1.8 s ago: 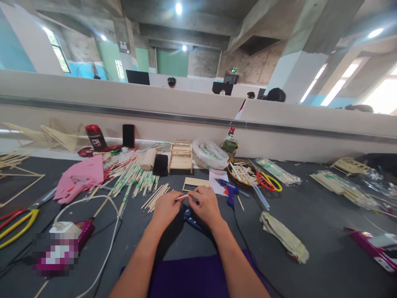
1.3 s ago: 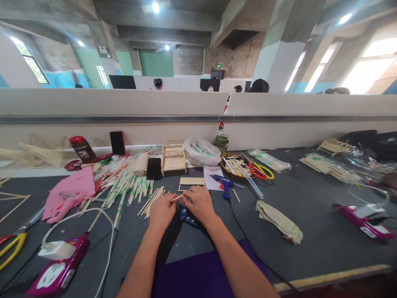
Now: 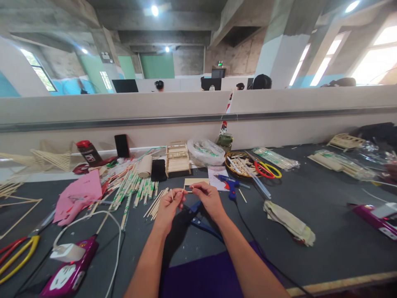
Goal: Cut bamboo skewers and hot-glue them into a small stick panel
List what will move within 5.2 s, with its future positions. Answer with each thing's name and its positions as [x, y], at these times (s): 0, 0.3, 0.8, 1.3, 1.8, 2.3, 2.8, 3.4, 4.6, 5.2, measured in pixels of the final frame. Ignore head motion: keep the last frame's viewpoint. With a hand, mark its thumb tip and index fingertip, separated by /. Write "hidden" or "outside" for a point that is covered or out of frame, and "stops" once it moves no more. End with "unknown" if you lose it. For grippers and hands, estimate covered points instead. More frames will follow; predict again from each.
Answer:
blue cutting pliers: [195, 217] [195, 217] [195, 217] [195, 217] [195, 217] [195, 217] [192, 218] [190, 220] [186, 199] [186, 199]
short bamboo stick: [185, 192] [185, 191] [168, 193] [167, 192] [171, 192] [174, 195] [164, 191] hidden hidden hidden
bamboo stick offcut: hidden [193, 197] [195, 194] [207, 184] [230, 164] hidden hidden hidden hidden hidden
left hand: [183, 192]/[187, 193] [183, 192]/[187, 189] [179, 192]/[179, 188] [178, 192]/[178, 188] [181, 194]/[181, 190] [178, 193]/[178, 191] [167, 189]/[166, 185] [150, 189]/[148, 189] [172, 194]/[176, 192] [177, 197]/[180, 194]
right hand: [193, 189]/[190, 188] [191, 190]/[188, 188] [198, 187]/[199, 187] [213, 179]/[214, 179] [232, 172]/[234, 171] [201, 199]/[199, 191] [202, 218]/[202, 206] [202, 236]/[194, 209] [197, 208]/[187, 191] [197, 208]/[187, 190]

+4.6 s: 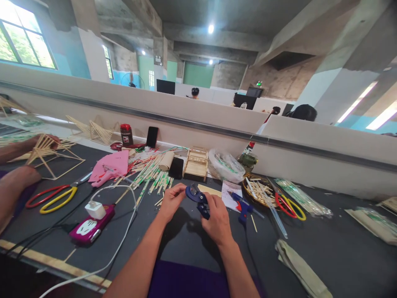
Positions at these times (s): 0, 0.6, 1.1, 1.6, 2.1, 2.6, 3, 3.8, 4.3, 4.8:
blue cutting pliers: [200, 201] [201, 201] [200, 201] [209, 199] [203, 201] [203, 201] [201, 202] [202, 201] [202, 201] [212, 197]

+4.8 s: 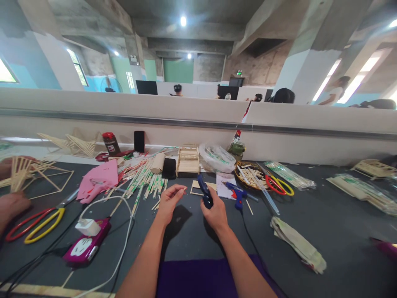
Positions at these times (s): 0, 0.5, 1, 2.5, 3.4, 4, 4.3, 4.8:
blue cutting pliers: [205, 192] [204, 192] [197, 199] [194, 202] stops
left hand: [185, 191]/[186, 189] [180, 188]/[182, 191] [185, 192]/[186, 192] [186, 196]/[187, 198] [187, 195]/[189, 195] [186, 195]/[186, 196] stops
right hand: [203, 202]/[204, 187] [205, 203]/[206, 187] [200, 209]/[197, 191] [197, 212]/[192, 195] [197, 210]/[195, 191] [195, 211]/[194, 193] [195, 211]/[193, 193] [196, 212]/[192, 197]

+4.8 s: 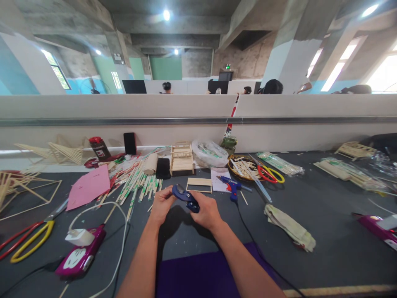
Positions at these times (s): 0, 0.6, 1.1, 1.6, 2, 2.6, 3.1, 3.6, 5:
blue cutting pliers: [189, 199] [212, 183] [222, 186] [200, 189] [200, 190] [199, 190] [195, 194] [192, 196] [191, 197]
bunch of cut bamboo sticks: [151, 206] [151, 206] [151, 206] [165, 195] [162, 200] [152, 205] stops
left hand: [181, 194]/[181, 196] [176, 189]/[179, 189] [168, 185]/[171, 185] [172, 201]/[172, 200] [173, 198]/[172, 197] [180, 198]/[178, 199] [179, 188]/[179, 188] [184, 191]/[185, 191] [180, 194]/[184, 192]
right hand: [192, 210]/[186, 195] [208, 191]/[212, 178] [213, 186]/[216, 177] [202, 198]/[203, 184] [201, 198]/[202, 185] [200, 199]/[202, 185] [198, 204]/[195, 185] [195, 206]/[191, 187] [194, 210]/[189, 190]

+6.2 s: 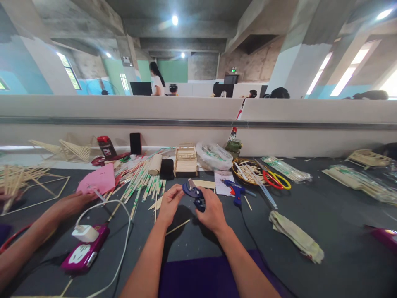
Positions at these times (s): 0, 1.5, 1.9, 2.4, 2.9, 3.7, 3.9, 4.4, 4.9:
blue cutting pliers: [197, 197] [210, 187] stops
bunch of cut bamboo sticks: [156, 204] [166, 197] [176, 197] [181, 199] [180, 199] [172, 185] [172, 187] [169, 190] [175, 195]
left hand: [185, 192]/[188, 193] [168, 201]/[157, 196] [174, 203]/[174, 201] [176, 205]/[175, 205] [174, 203]/[175, 203] [178, 187]/[176, 188] [180, 188]/[176, 189] [177, 186]/[175, 188] [182, 189]/[182, 197]
right hand: [199, 207]/[197, 189] [208, 196]/[211, 184] stops

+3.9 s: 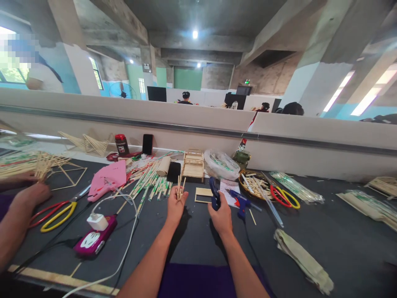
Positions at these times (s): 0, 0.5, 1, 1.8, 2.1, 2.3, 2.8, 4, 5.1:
blue cutting pliers: [215, 194] [215, 194] [214, 194] [212, 195] [212, 196] [211, 195] [212, 195] [201, 223] [201, 223]
bunch of cut bamboo sticks: [180, 189] [176, 192] [182, 197] [187, 200] [180, 198] [178, 197] [181, 197] [193, 215] [189, 193]
left hand: [187, 191]/[183, 192] [184, 189]/[181, 191] [188, 192]/[188, 200] [191, 199]/[191, 205] [186, 194]/[185, 202] [184, 192]/[183, 202] [190, 195]/[190, 201] [203, 213]/[205, 225] [191, 194]/[190, 202]
right hand: [211, 203]/[216, 191] [211, 203]/[215, 191] [211, 204]/[214, 191] [209, 205]/[213, 191] [210, 205]/[213, 191] [209, 205]/[212, 192] [209, 205]/[213, 191] [206, 202]/[201, 197] [186, 190]/[182, 188]

